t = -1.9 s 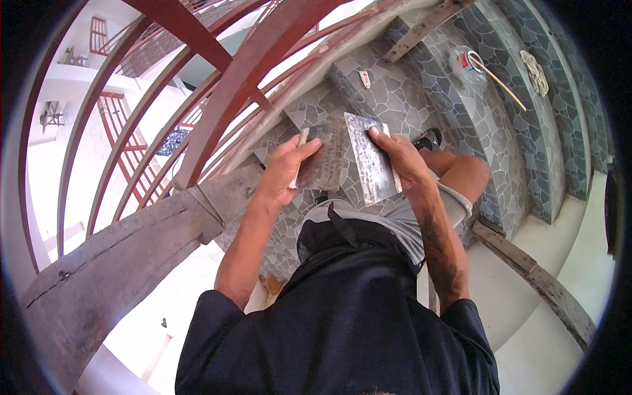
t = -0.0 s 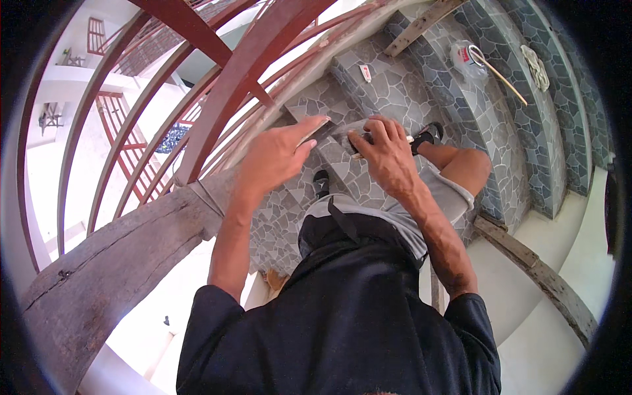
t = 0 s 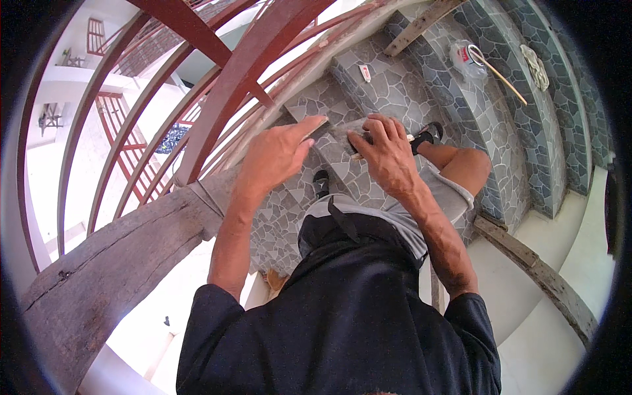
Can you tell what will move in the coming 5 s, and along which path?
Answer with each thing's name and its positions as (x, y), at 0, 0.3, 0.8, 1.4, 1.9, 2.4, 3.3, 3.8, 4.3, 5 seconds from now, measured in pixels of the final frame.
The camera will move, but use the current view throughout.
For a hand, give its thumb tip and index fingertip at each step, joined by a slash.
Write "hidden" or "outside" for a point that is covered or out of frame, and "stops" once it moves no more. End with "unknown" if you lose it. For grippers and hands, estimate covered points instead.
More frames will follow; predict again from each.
metal scraper with wooden grip: (316, 131) (299, 126) (311, 130) (325, 135) (327, 144) (311, 153) (342, 143) (350, 139) (350, 139) (335, 145)
metal scraper with wooden grip: (354, 138) (358, 138) (349, 144) (352, 143) (359, 146) (375, 163) (368, 151) (375, 145) (374, 141) (368, 142)
left hand: (313, 146)/(320, 118) (294, 136)/(297, 111) (321, 150)/(339, 126) (309, 146)/(329, 124) (314, 153)/(332, 134) (310, 137)/(306, 114) (344, 127)/(344, 111) (345, 123)/(344, 106) (345, 120)/(345, 105) (334, 129)/(341, 118)
right hand: (370, 152)/(351, 133) (369, 154)/(357, 134) (362, 157)/(355, 139) (364, 164)/(354, 143) (371, 171)/(360, 149) (384, 139)/(374, 136) (380, 112)/(359, 121) (385, 98)/(361, 104) (385, 96)/(357, 101) (378, 100)/(366, 108)

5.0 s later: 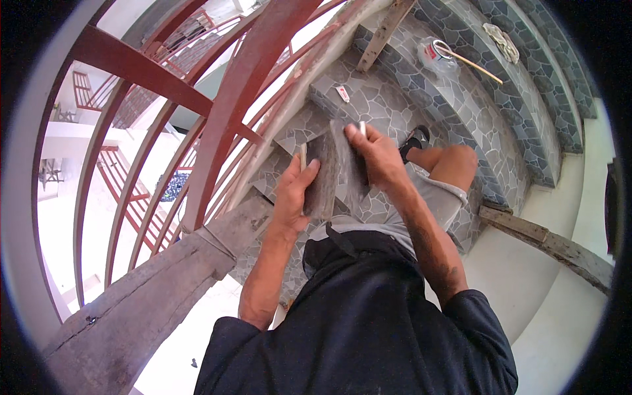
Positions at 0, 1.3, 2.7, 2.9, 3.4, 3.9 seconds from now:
metal scraper with wooden grip: (319, 176) (295, 190) (286, 169) (288, 174) (294, 178) (291, 166)
metal scraper with wooden grip: (350, 166) (320, 159) (333, 174) (359, 156) (366, 172) (340, 159)
left hand: (314, 161)/(320, 149) (299, 179)/(328, 179) (272, 160)/(266, 150) (276, 162)/(273, 157) (280, 162)/(282, 154) (278, 158)/(272, 151)
right hand: (349, 125)/(343, 134) (336, 194)/(318, 168) (355, 186)/(337, 166) (366, 154)/(363, 140) (365, 149)/(366, 154) (357, 177)/(336, 159)

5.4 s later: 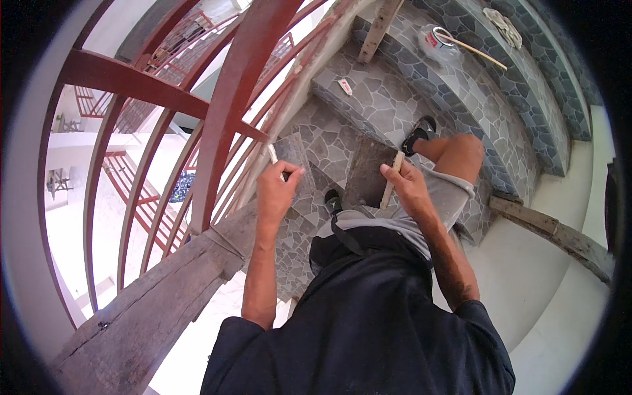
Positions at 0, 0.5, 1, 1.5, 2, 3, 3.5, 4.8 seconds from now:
metal scraper with wooden grip: (292, 160) (295, 155) (322, 157) (374, 124) (416, 94) (406, 99) (402, 109) (412, 153)
metal scraper with wooden grip: (372, 174) (373, 178) (360, 173) (393, 126) (428, 97) (416, 106) (417, 117) (426, 174)
small white tube with red label: (345, 87) (345, 87) (345, 87) (345, 87) (345, 87) (356, 109) (362, 104) (427, 163)
left hand: (300, 167)/(295, 171) (304, 161)/(302, 166) (313, 158)/(309, 132) (351, 106)/(358, 109) (336, 104)/(338, 92) (354, 114)/(350, 106) (363, 107)/(358, 101) (422, 174)/(419, 168)
right hand: (383, 167)/(380, 168) (383, 171)/(385, 179) (369, 161)/(366, 165) (397, 112)/(387, 113) (432, 95)/(429, 98) (422, 107)/(418, 107) (423, 109)/(416, 108) (442, 166)/(424, 162)

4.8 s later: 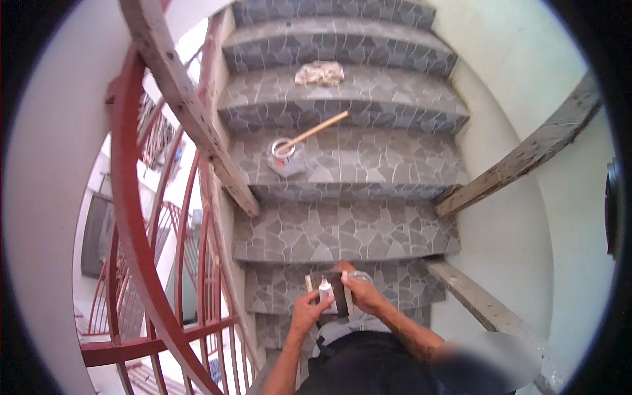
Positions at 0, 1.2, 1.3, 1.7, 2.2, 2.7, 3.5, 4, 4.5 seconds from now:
metal scraper with wooden grip: (315, 288) (331, 104) (324, 90) (308, 62) (304, 50) (338, 54) (316, 15) hidden hidden
metal scraper with wooden grip: (338, 292) (356, 104) (349, 91) (331, 61) (317, 49) (339, 53) (317, 14) (328, 19) (338, 25)
small white tube with red label: (326, 291) (345, 89) (339, 74) (323, 44) (317, 35) (344, 39) (328, 8) (338, 13) (349, 21)
small black cap: (289, 25) (289, 25) (289, 25) (289, 25) (289, 25) (302, 14) outside outside (347, 14)
left hand: (331, 298)/(329, 292) (355, 105)/(347, 111) (348, 91)/(341, 98) (333, 58)/(325, 66) (327, 47)/(315, 53) (351, 51)/(341, 55) (334, 18)/(323, 15) (344, 22)/(334, 20) (354, 27)/(346, 26)
right hand: (345, 275)/(333, 282) (427, 172)/(428, 180) (440, 155)/(440, 164) (438, 67)/(436, 73) (313, 29)/(313, 31) (287, 40)/(285, 41) (335, 4)/(327, 1) (344, 13)/(335, 8) (343, 22)/(345, 25)

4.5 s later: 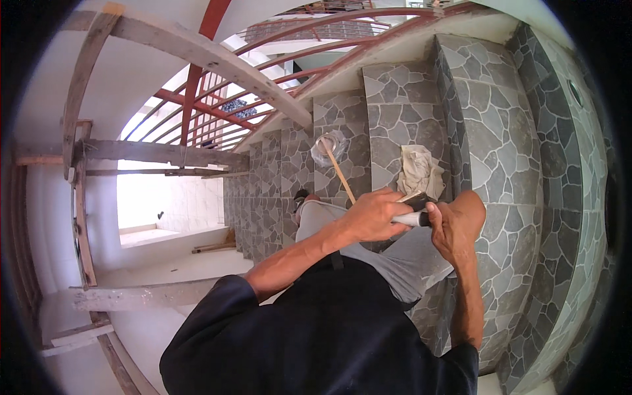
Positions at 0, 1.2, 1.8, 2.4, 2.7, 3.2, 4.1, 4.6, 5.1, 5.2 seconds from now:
metal scraper with wooden grip: (417, 200) (408, 194) (407, 194) (405, 196) (406, 197) (406, 192) (405, 177) (379, 192) (364, 196) (358, 194)
small white tube with red label: (408, 219) (401, 212) (401, 212) (398, 212) (398, 212) (399, 207) (391, 192) (362, 204) (347, 203) (343, 205)
small black cap: (425, 219) (416, 209) (414, 211) (411, 212) (413, 212) (416, 206) (414, 187) (373, 185) (339, 179) (332, 182)
round metal can lid: (575, 94) (575, 94) (575, 94) (575, 94) (575, 94) (575, 94) (575, 94) (575, 94) (543, 79) (489, 83)
left hand: (404, 228)/(408, 214) (398, 221)/(398, 210) (396, 221)/(398, 210) (394, 219)/(394, 210) (393, 219)/(396, 210) (395, 217)/(398, 206) (396, 199)/(391, 185) (369, 206)/(361, 199) (349, 203)/(350, 192) (345, 202)/(347, 193)
right hand: (427, 211)/(435, 215) (418, 208)/(421, 215) (416, 210)/(423, 212) (411, 209)/(417, 220) (411, 213)/(420, 222) (413, 201)/(415, 214) (487, 135)/(496, 137) (552, 89)/(570, 87) (545, 87)/(548, 82) (498, 96)/(501, 93)

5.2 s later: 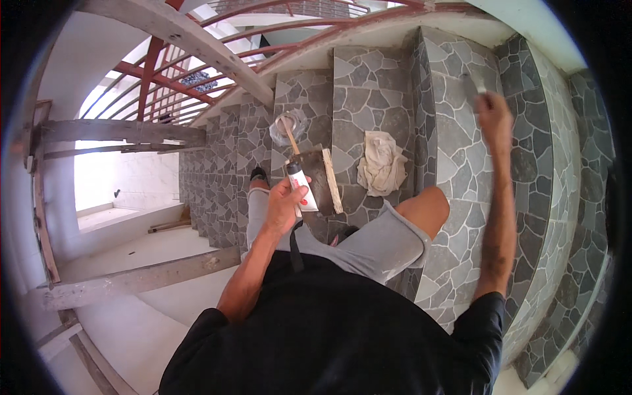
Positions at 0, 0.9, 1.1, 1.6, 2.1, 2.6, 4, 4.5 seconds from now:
metal scraper with wooden grip: (299, 178) (262, 186) (246, 191) (231, 179) (222, 176) (225, 151) (208, 165) (221, 163)
metal scraper with wooden grip: (320, 181) (279, 185) (263, 187) (246, 178) (236, 179) (233, 162) (217, 174) (232, 171)
small white tube with red label: (303, 192) (268, 190) (252, 193) (236, 187) (224, 184) (223, 160) (207, 172) (220, 170)
small black cap: (293, 168) (263, 175) (243, 180) (223, 176) (214, 175) (229, 148) (212, 161) (224, 158)
round metal can lid: (474, 86) (275, 165) (258, 168) (239, 159) (236, 160) (239, 147) (288, 123) (298, 127)
crumpled off-white rag: (382, 163) (398, 164) (368, 175) (317, 225) (284, 189) (253, 194) (275, 152) (287, 156)
left hand: (305, 189)/(308, 179) (269, 188)/(272, 180) (252, 192)/(255, 186) (234, 185)/(237, 178) (222, 183)/(223, 179) (222, 159)/(230, 158) (210, 170)/(214, 168) (222, 167)/(227, 165)
right hand: (481, 100)/(483, 97) (389, 166)/(401, 165) (365, 178)/(374, 167) (294, 220)/(298, 222) (277, 168)/(281, 172) (254, 161)/(252, 160) (290, 138)/(294, 141) (301, 143)/(303, 147)

